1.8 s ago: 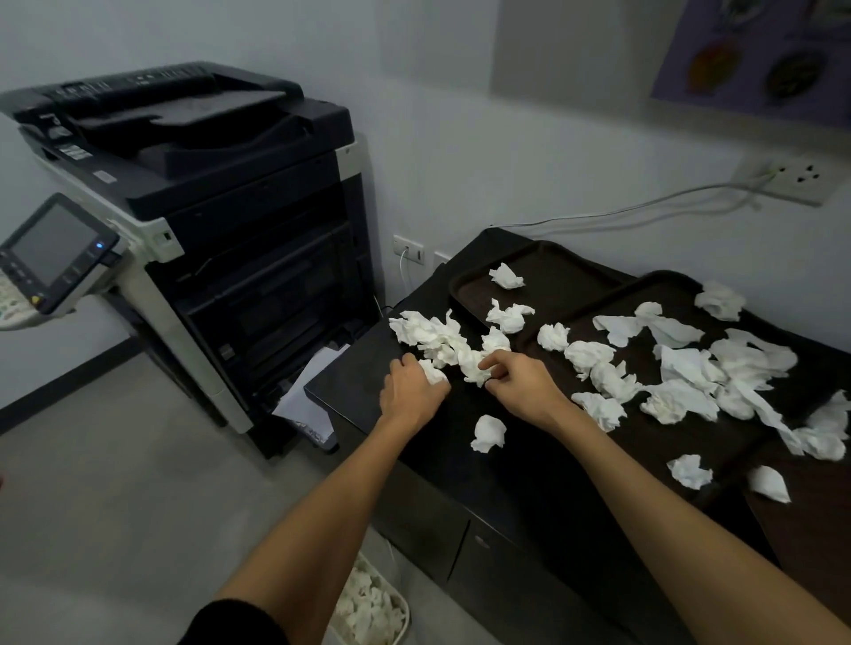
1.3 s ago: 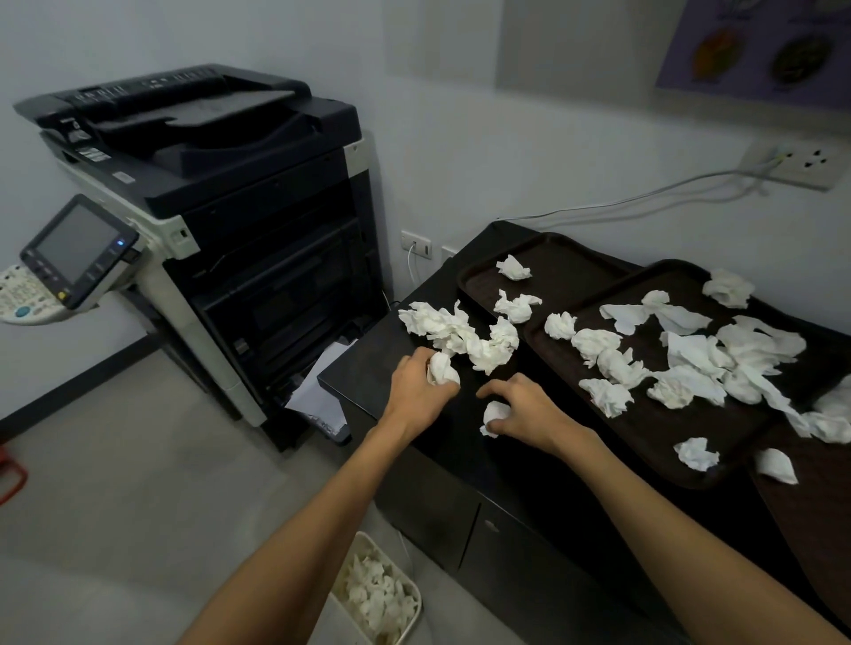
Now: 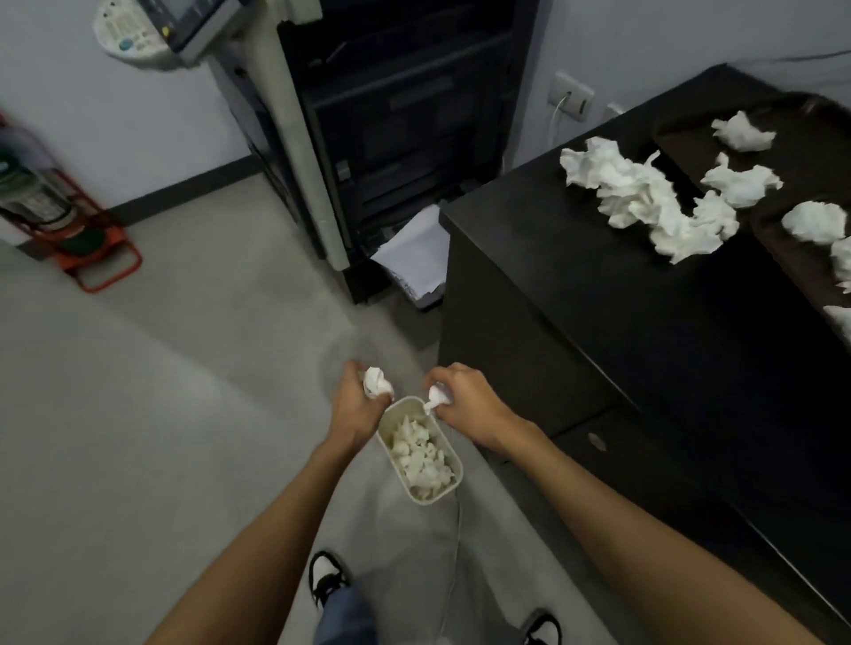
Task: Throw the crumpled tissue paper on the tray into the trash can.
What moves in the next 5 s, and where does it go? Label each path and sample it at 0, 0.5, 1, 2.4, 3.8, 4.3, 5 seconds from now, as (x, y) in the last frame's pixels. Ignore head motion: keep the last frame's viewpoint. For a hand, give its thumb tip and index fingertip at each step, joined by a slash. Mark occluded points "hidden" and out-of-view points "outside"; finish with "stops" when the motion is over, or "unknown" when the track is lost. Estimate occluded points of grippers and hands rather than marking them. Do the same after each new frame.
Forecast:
small crumpled white tissue: (376, 383) (401, 439) (418, 465) hidden hidden hidden hidden
round crumpled white tissue: (437, 396) (440, 447) (436, 467) hidden hidden hidden hidden
crumpled white tissue: (840, 321) (840, 321) (840, 321) (840, 321) (840, 321) outside (847, 292)
left hand: (392, 393)/(371, 372) (406, 444)/(398, 440) (416, 471)/(413, 459) outside outside outside outside
right hand: (441, 408)/(429, 392) (434, 455)/(432, 441) (439, 474)/(434, 458) outside outside outside outside

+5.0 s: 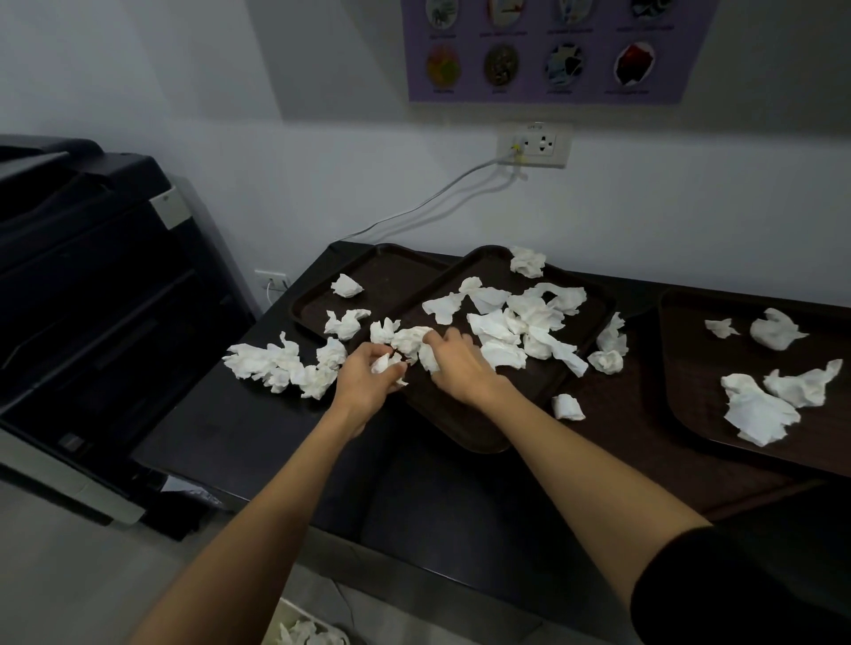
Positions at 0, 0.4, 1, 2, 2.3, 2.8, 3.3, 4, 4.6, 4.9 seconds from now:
small crumpled white tissue: (384, 363) (337, 379) (116, 531) outside outside hidden hidden hidden hidden hidden
crumpled white tissue: (398, 371) (356, 382) (146, 527) outside outside hidden hidden hidden hidden hidden
crumpled white tissue wad: (428, 356) (407, 339) (167, 497) outside outside hidden hidden hidden hidden hidden
left hand: (405, 363)/(392, 352) (366, 372)/(349, 368) (135, 507)/(141, 515) outside outside (221, 638)/(216, 609) (74, 516)/(68, 485) (400, 385)/(393, 356) (550, 417)/(541, 389) (582, 377)/(572, 371)
right hand: (440, 369)/(430, 339) (406, 354)/(399, 326) (139, 529)/(127, 493) outside outside/(307, 643) (245, 622)/(242, 602) (132, 518)/(128, 488) (520, 367)/(509, 350) (561, 417)/(566, 405) (587, 400)/(596, 390)

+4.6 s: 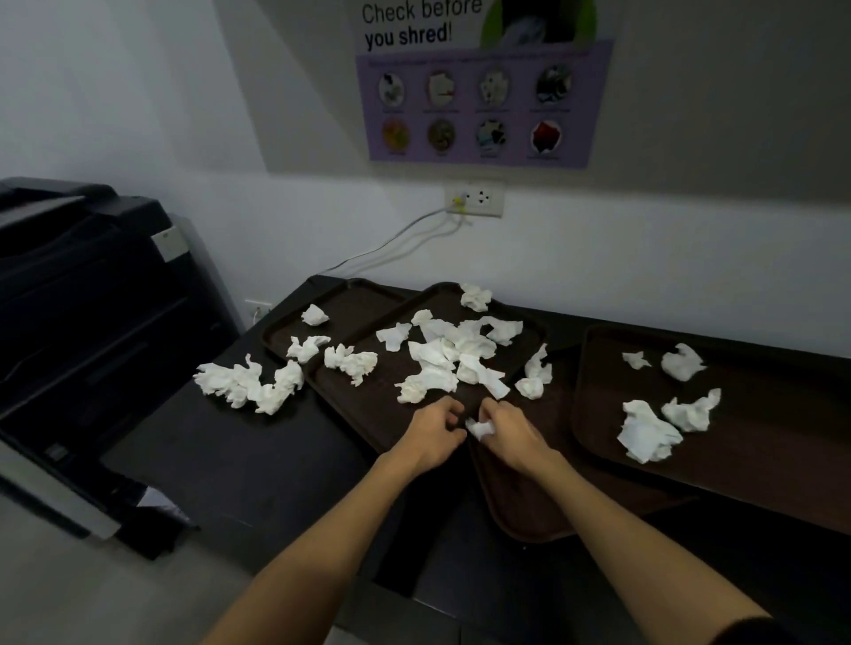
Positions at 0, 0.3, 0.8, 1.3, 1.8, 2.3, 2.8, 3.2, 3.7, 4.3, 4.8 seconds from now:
small folded white tissue: (480, 428) (497, 414) (506, 375) (495, 379) (491, 379) (358, 336) (135, 458) (92, 576) outside outside hidden
twisted crumpled white tissue: (535, 374) (535, 374) (534, 376) (532, 379) (528, 352) (421, 316) (187, 437) (128, 563) (225, 641) outside hidden
left hand: (462, 432)/(460, 409) (490, 398)/(487, 393) (525, 367)/(520, 369) (513, 372)/(507, 372) (500, 361)/(496, 362) (371, 327)/(374, 326) (135, 449)/(143, 449) (94, 565)/(96, 567) (189, 641)/(189, 644) outside (146, 639)/(148, 622)
right hand: (478, 434)/(483, 423) (497, 418)/(505, 410) (543, 372)/(528, 357) (531, 387)/(533, 370) (540, 360)/(530, 346) (430, 338)/(417, 322) (189, 453)/(173, 440) (115, 585)/(109, 567) outside/(215, 639) outside (167, 636)/(165, 623)

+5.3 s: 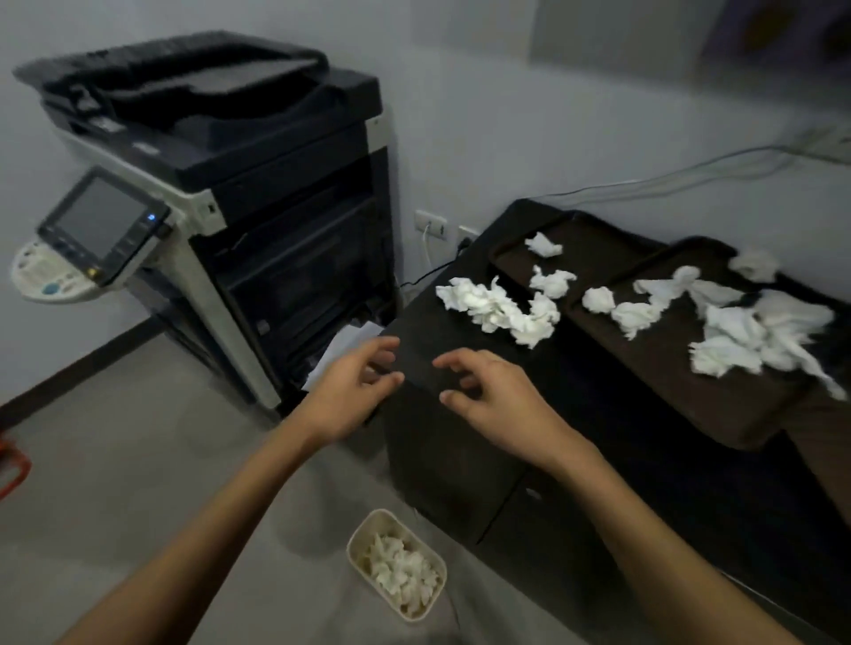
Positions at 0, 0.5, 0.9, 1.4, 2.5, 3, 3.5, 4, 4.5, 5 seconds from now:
loosely crumpled white tissue: hidden hidden outside (815, 319) (830, 303) (749, 303) (751, 288) (558, 327) (328, 456) (346, 512)
long crumpled white tissue: (806, 363) (806, 363) (806, 363) (778, 353) outside (774, 324) outside (635, 270) (397, 420) (409, 517)
left hand: (400, 375)/(400, 340) (726, 297)/(729, 256) (836, 296)/(829, 267) (807, 333)/(795, 311) (812, 290)/(818, 285) (742, 275)/(747, 293) (753, 296)/(741, 269) (565, 317)/(532, 299) (337, 443)/(339, 450) (349, 522)/(336, 515)
right hand: (439, 394)/(430, 361) (790, 329)/(772, 301) outside (795, 363)/(777, 337) (837, 287)/(835, 273) (787, 334)/(775, 317) (840, 274)/(839, 259) (616, 294)/(620, 281) (378, 434)/(378, 396) (405, 522)/(408, 513)

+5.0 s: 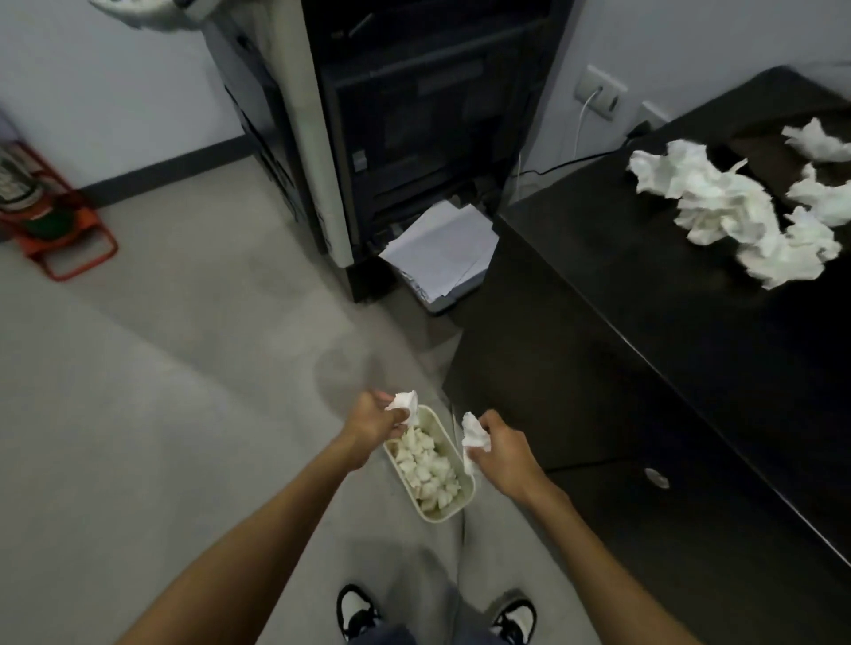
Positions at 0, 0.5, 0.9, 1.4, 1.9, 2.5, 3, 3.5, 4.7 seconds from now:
loosely crumpled white tissue: (404, 406) (415, 440) (422, 458) hidden hidden hidden hidden hidden hidden
long crumpled white tissue: (475, 438) (453, 464) (443, 478) hidden hidden hidden hidden hidden hidden
crumpled white tissue wad: (781, 259) (781, 259) (781, 259) (781, 259) (781, 259) (781, 259) (781, 259) (756, 266) (758, 221)
small crumpled white tissue ball: (811, 234) (811, 234) (811, 234) (811, 234) (811, 234) (811, 234) (811, 234) (815, 228) (767, 245)
left hand: (403, 417)/(391, 404) (415, 446)/(415, 444) (420, 461)/(418, 454) (424, 431)/(422, 417) (414, 213)/(414, 201) (759, 111)/(751, 104) (780, 223)/(779, 213) (770, 233)/(778, 248) (833, 199)/(828, 198)
right hand: (471, 442)/(478, 434) (454, 468)/(454, 457) (446, 481)/(447, 467) (461, 445)/(457, 429) (453, 263)/(450, 229) outside (786, 290)/(792, 251) (803, 269)/(802, 256) (812, 259)/(782, 210)

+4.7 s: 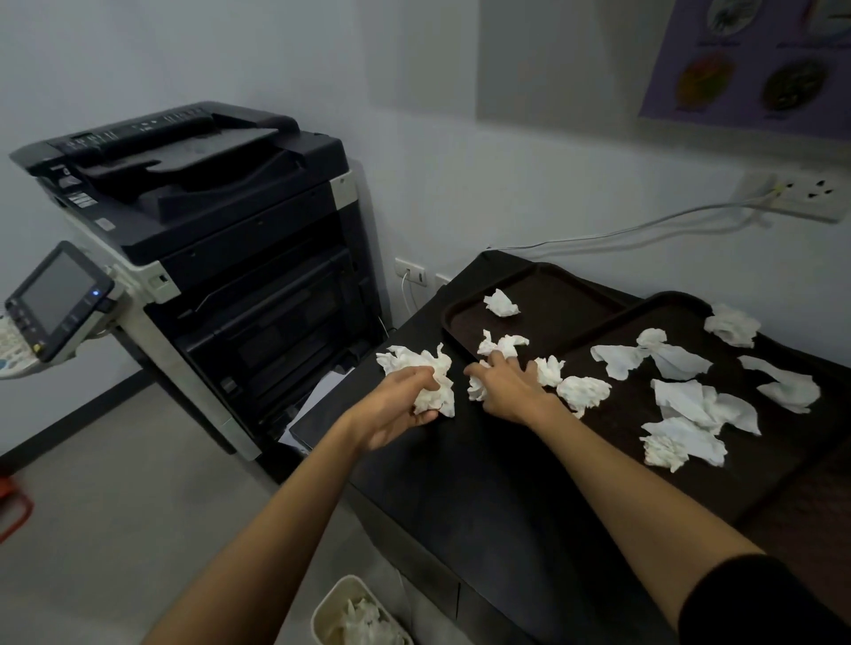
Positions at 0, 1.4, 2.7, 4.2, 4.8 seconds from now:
crumpled white tissue wad: (427, 398) (264, 522) (353, 626) hidden hidden
small crumpled white tissue ball: (477, 387) (313, 554) (372, 628) hidden hidden
large bunch of white tissues: (416, 364) (416, 364) (416, 364) (416, 364) (432, 376)
left hand: (438, 386)/(448, 379) (245, 537)/(268, 507) (344, 631)/(346, 621) (342, 365)/(354, 333) (412, 378)/(407, 349)
right hand: (488, 398)/(468, 368) (288, 580)/(291, 548) (367, 641)/(373, 612) (404, 394)/(407, 362) (454, 380)/(447, 356)

